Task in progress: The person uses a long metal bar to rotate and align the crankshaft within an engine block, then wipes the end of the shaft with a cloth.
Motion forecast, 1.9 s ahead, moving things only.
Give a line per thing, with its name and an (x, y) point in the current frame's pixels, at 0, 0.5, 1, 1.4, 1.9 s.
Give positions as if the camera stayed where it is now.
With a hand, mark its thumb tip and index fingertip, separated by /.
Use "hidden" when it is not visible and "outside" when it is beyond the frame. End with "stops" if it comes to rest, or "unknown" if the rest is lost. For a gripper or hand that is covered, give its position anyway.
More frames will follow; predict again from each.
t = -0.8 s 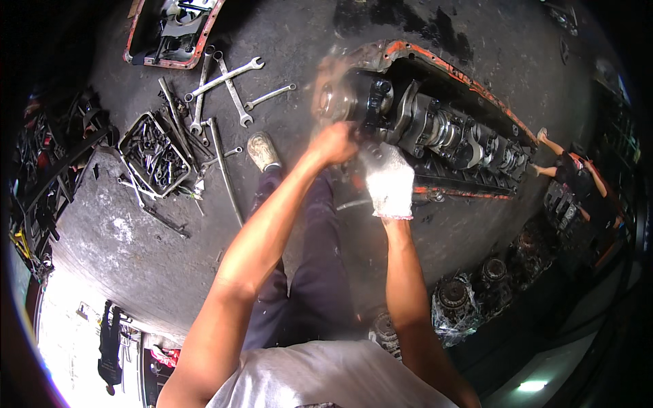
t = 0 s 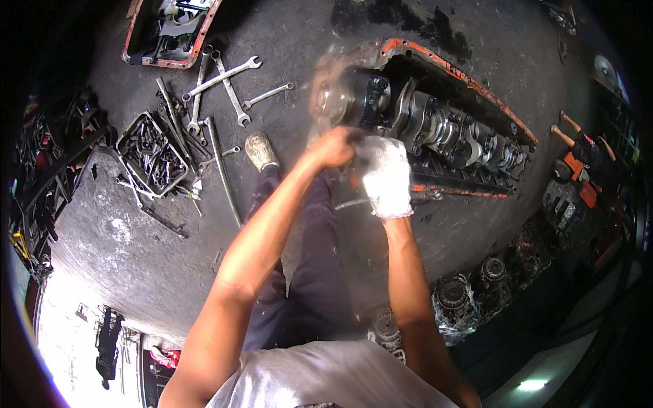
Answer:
right hand: (367, 150)/(369, 145) (364, 152)/(372, 139) (370, 157)/(369, 150) (366, 156)/(374, 149) (367, 154)/(381, 138)

